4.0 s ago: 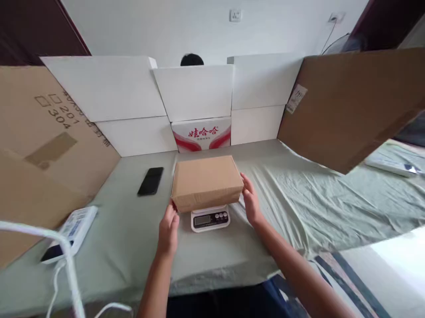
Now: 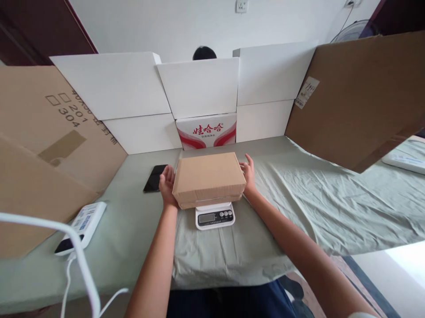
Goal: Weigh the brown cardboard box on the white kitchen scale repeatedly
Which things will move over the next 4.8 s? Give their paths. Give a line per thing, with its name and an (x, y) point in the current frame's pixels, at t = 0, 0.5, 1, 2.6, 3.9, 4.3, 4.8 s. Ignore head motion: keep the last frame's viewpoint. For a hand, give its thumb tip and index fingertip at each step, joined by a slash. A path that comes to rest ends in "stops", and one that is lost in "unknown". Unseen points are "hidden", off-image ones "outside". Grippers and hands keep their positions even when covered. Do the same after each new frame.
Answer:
small brown cardboard box: (209, 178) (209, 178) (209, 178) (209, 178) (208, 159) stops
right hand: (244, 164)/(245, 156) (240, 165)/(237, 162) (241, 166)/(237, 163) (244, 165)/(240, 164) (227, 164)/(231, 152) (226, 164)/(235, 152) (226, 166)/(231, 154)

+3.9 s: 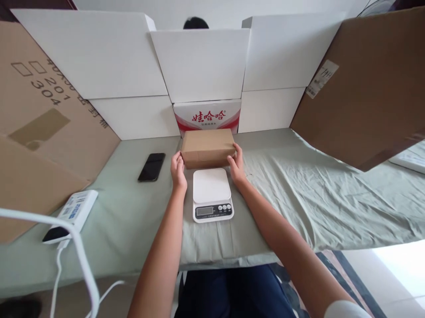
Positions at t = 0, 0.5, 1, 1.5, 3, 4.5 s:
small brown cardboard box: (208, 148) (209, 149) (208, 149) (211, 155) (210, 172) (207, 148)
left hand: (181, 156)/(180, 151) (182, 158)/(181, 151) (178, 156)/(182, 152) (175, 184)/(175, 169) (173, 201)/(171, 185) (177, 161)/(177, 154)

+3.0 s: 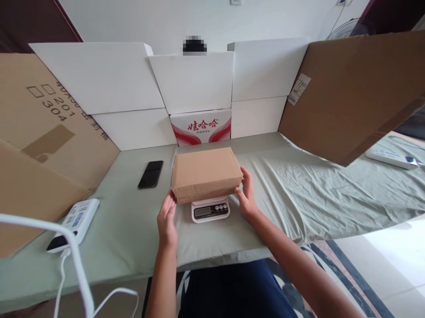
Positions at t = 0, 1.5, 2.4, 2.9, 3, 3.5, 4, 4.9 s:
small brown cardboard box: (206, 174) (202, 153) (202, 153) (203, 153) (203, 153) (201, 149) (204, 171) (203, 171)
left hand: (172, 202)/(170, 188) (175, 166)/(175, 161) (182, 165)/(184, 160) (182, 164)/(185, 161) (181, 165)/(185, 161) (181, 169)/(182, 162) (175, 201)/(173, 186) (160, 201)/(162, 185)
right hand: (236, 186)/(239, 168) (224, 157)/(230, 145) (223, 158)/(227, 145) (223, 157)/(226, 146) (223, 158)/(226, 147) (221, 168)/(229, 148) (228, 188)/(236, 164) (246, 176)/(250, 157)

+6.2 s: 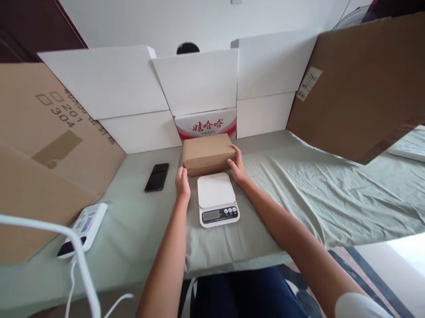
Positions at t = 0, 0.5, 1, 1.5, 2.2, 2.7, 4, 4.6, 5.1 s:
small brown cardboard box: (209, 154) (209, 156) (209, 154) (211, 179) (211, 178) (210, 179) (210, 157) (208, 158) (207, 150)
left hand: (186, 166)/(188, 163) (163, 172)/(166, 166) (183, 168)/(184, 163) (178, 216)/(177, 199) (181, 209)/(178, 194) (181, 215)/(173, 194) (177, 168)/(179, 163) (182, 171)/(185, 166) (182, 172)/(184, 164)
right hand: (226, 159)/(230, 146) (244, 156)/(248, 144) (229, 161)/(234, 145) (242, 200)/(247, 172) (243, 194)/(243, 170) (245, 191)/(244, 168) (235, 158)/(233, 148) (231, 159)/(230, 148) (233, 164)/(238, 142)

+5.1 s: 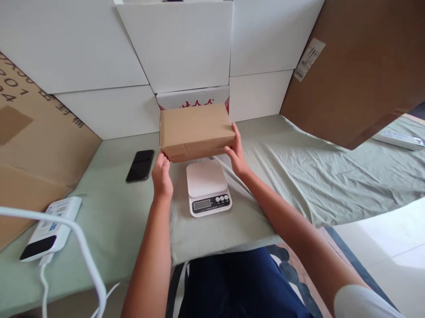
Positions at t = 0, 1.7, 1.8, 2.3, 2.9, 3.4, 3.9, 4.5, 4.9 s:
small brown cardboard box: (197, 133) (203, 161) (202, 162) (194, 133) (195, 140) (195, 140) (199, 135) (202, 162) (200, 164)
left hand: (168, 158)/(170, 148) (150, 165)/(154, 155) (153, 184)/(159, 169) (158, 149)/(168, 145) (116, 161)/(134, 147) (134, 154)/(159, 144) (145, 154)/(176, 145) (140, 205)/(168, 179) (137, 205)/(159, 179)
right hand: (227, 148)/(232, 124) (247, 166)/(246, 142) (244, 168)/(244, 144) (221, 139)/(221, 116) (246, 131)/(256, 118) (222, 139)/(225, 124) (222, 145)/(226, 123) (235, 178)/(237, 145) (241, 173)/(245, 142)

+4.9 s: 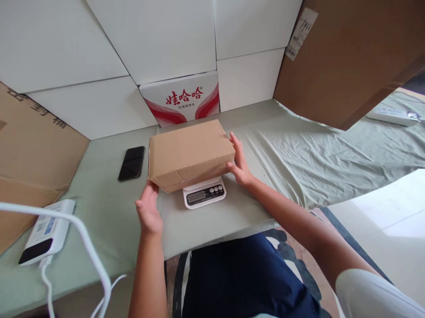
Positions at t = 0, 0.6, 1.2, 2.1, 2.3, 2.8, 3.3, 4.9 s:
small brown cardboard box: (190, 155) (190, 155) (185, 124) (187, 134) (187, 134) (187, 134) (186, 130) (192, 156)
left hand: (126, 202)/(149, 174) (118, 201)/(142, 173) (141, 145)/(155, 134) (125, 152)/(143, 141) (126, 151)/(146, 141) (140, 146)/(159, 141) (148, 144)/(161, 141) (141, 198)/(156, 174)
right hand: (232, 161)/(235, 130) (248, 141)/(238, 125) (212, 127)/(213, 108) (222, 126)/(223, 121) (222, 126)/(221, 122) (217, 129)/(214, 123) (213, 131)/(210, 117) (235, 158)/(230, 137)

